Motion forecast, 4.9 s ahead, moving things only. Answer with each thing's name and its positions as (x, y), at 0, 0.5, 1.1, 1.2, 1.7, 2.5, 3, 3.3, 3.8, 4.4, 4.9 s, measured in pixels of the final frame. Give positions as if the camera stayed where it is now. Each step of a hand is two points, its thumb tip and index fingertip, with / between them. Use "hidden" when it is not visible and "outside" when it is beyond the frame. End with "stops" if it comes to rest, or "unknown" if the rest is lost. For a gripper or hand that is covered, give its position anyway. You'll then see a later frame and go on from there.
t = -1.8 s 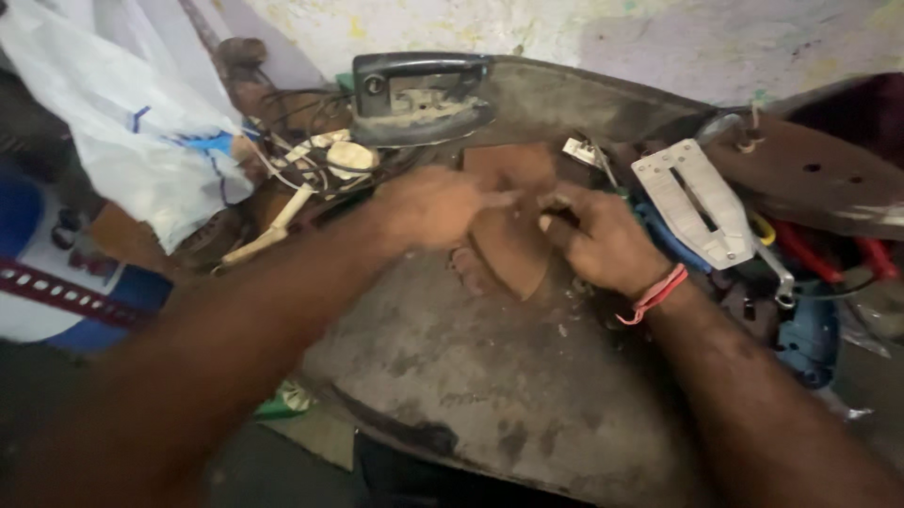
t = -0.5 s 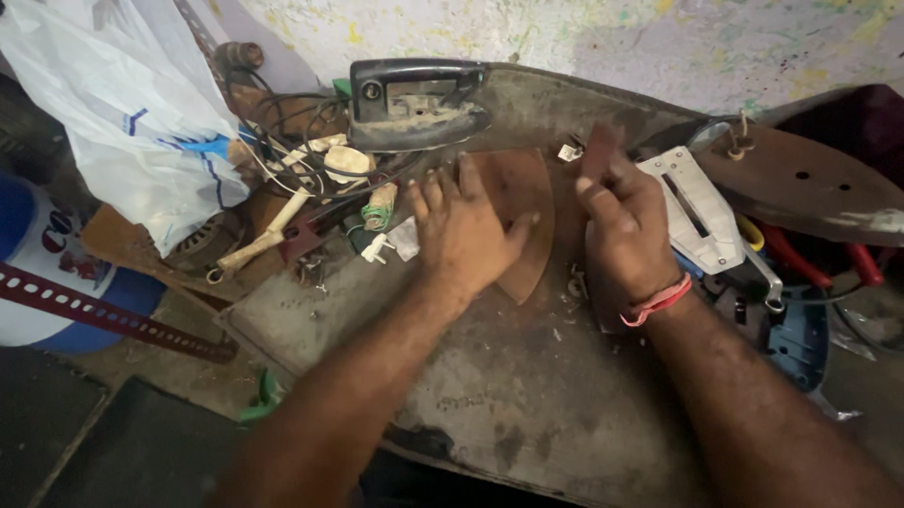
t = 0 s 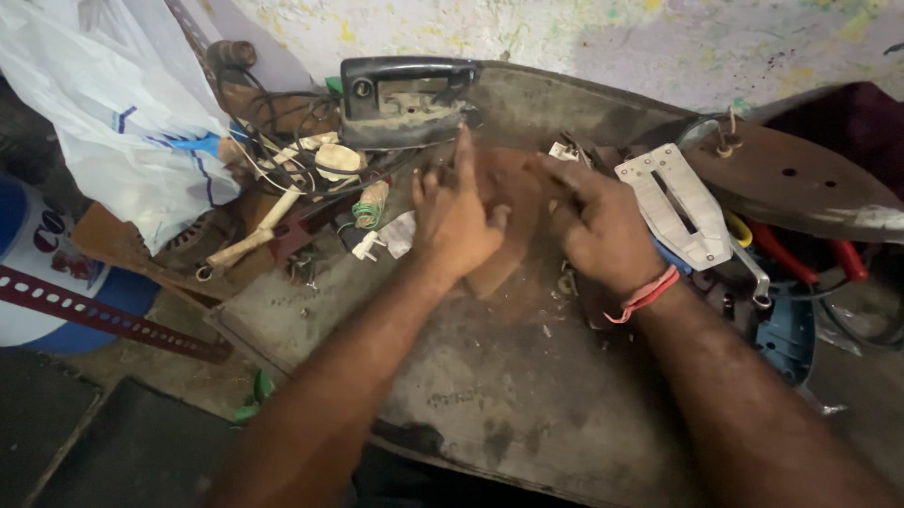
rusty iron-shaped metal plate: (506, 217) (493, 222) (496, 212) (491, 211) (490, 215) (492, 213) (492, 212) (487, 207) (488, 208) stops
small piece of reddish-brown sandpaper: (545, 171) (514, 212) (502, 220) (494, 197) (494, 196) (504, 215) (490, 222) (486, 183) (487, 183) (498, 213) (515, 211)
left hand: (503, 213)/(454, 126) (501, 234)/(507, 128) (479, 129)/(485, 101) (479, 134)/(487, 109) (468, 126)/(476, 105) (464, 128)/(469, 117) stops
right hand: (560, 202)/(541, 158) (531, 229)/(506, 208) (526, 280)/(497, 227) (511, 255)/(487, 211) (503, 260)/(487, 198) (537, 287)/(498, 213) (522, 287)/(475, 212) (503, 243)/(500, 215) (512, 241)/(510, 228) (501, 271)/(479, 198) (508, 271)/(532, 258)

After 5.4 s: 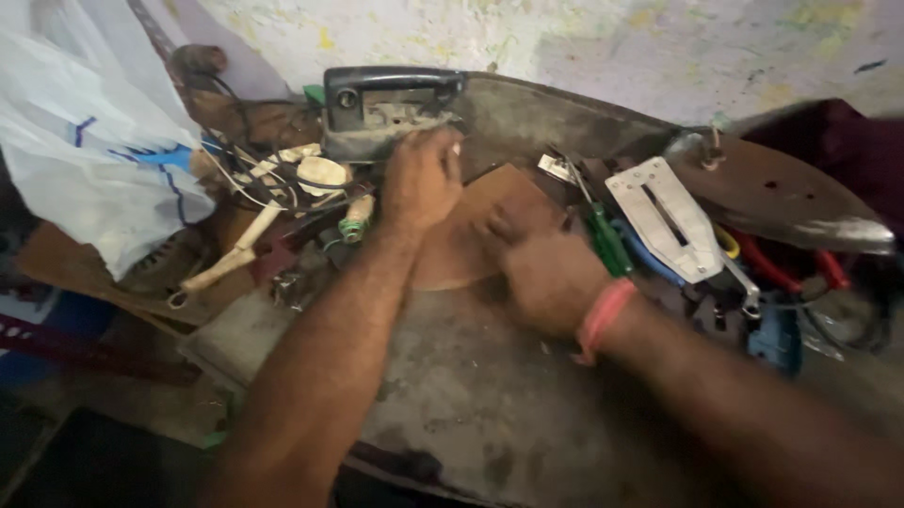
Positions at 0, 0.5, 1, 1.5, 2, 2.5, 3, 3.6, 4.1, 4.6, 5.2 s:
small piece of reddish-brown sandpaper: (499, 220) (495, 222) (497, 205) (495, 208) (490, 202) (485, 202) (477, 196) (498, 225) (489, 222) (487, 225) (503, 244)
right hand: (506, 281)/(474, 218) (510, 283)/(504, 256) (501, 257)/(491, 231) (491, 257)/(477, 217) (495, 251)/(488, 231) (496, 247)/(494, 240) (484, 239)/(482, 220) (517, 281)/(495, 239) (502, 267)/(483, 234) (493, 273)/(483, 241) (505, 288)/(516, 280)

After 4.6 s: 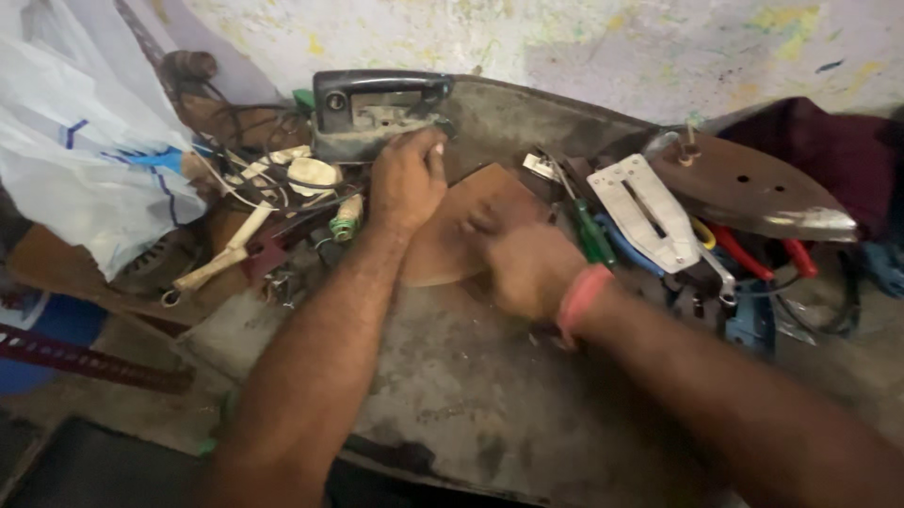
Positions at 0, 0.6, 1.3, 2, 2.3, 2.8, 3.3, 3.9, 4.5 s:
small piece of reddish-brown sandpaper: (476, 223) (492, 242) (463, 188) (477, 207) (469, 199) (470, 198) (474, 208) (467, 195) (470, 192)
right hand: (483, 270)/(473, 239) (495, 284)/(506, 277) (474, 225)/(473, 223) (492, 257)/(497, 248) (472, 231)/(468, 220) (484, 251)/(495, 244) (488, 249)/(489, 248) (472, 228)/(471, 220) (476, 230)/(476, 228)

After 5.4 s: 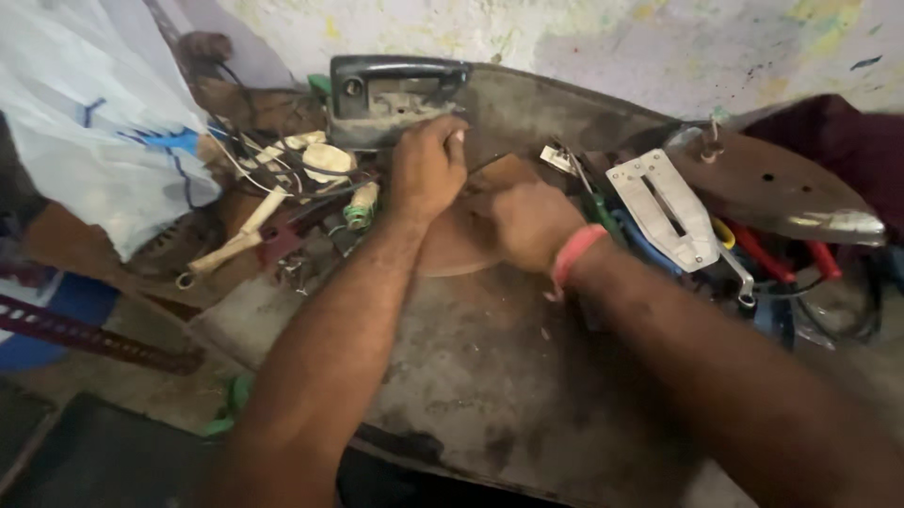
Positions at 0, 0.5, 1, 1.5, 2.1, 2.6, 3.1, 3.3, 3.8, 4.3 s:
small piece of reddish-brown sandpaper: (479, 202) (479, 186) (489, 203) (532, 141) (443, 149) (454, 215) (466, 210) (460, 216) (469, 217) hidden
left hand: (459, 133)/(465, 125) (457, 134)/(463, 126) (458, 133)/(466, 124) (489, 123)/(481, 109) (471, 153)/(463, 140) (460, 211)/(458, 200) (444, 239)/(462, 209) (461, 285)/(449, 218) (479, 311)/(463, 204) (493, 290)/(472, 187)
right hand: (501, 237)/(500, 231) (491, 224)/(486, 219) (500, 226)/(478, 203) (563, 172)/(563, 139) (523, 202)/(515, 174) (537, 210)/(523, 176) (532, 214)/(528, 187) (529, 233)/(524, 208) (533, 237)/(527, 203) (534, 235)/(524, 195)

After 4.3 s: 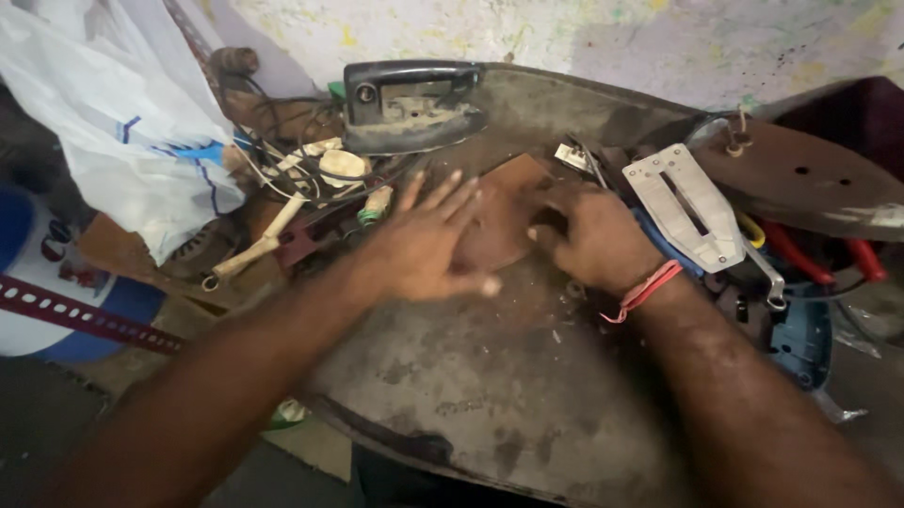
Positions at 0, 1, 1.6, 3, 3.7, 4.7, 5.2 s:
left hand: (491, 291)/(471, 187) (520, 253)/(505, 149) (517, 256)/(510, 149) (453, 339)/(456, 211) (465, 351)/(458, 217) (479, 336)/(467, 208) (496, 316)/(470, 198)

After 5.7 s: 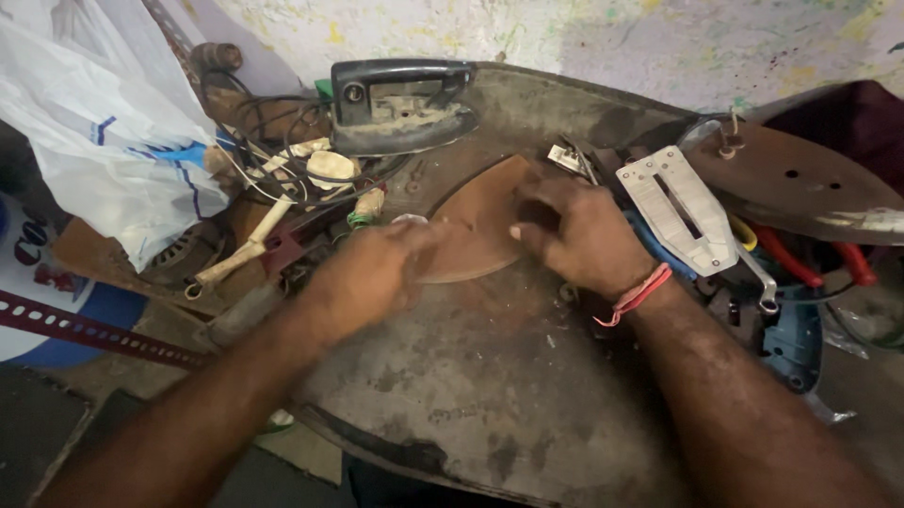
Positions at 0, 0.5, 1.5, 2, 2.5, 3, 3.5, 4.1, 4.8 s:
small piece of reddish-brown sandpaper: (439, 230) (502, 202) (531, 190) (512, 168) (520, 169) (517, 170) (519, 181) (537, 206) (519, 168)
left hand: (407, 280)/(444, 227) (505, 237)/(497, 143) (477, 155)/(477, 142) stops
right hand: (522, 234)/(521, 193) (509, 199)/(503, 187) (547, 220)/(516, 184) (523, 222)/(503, 168) (517, 235)/(508, 171) (488, 238)/(517, 171) (494, 246)/(521, 180) (504, 288)/(532, 196) (495, 244)/(524, 165)

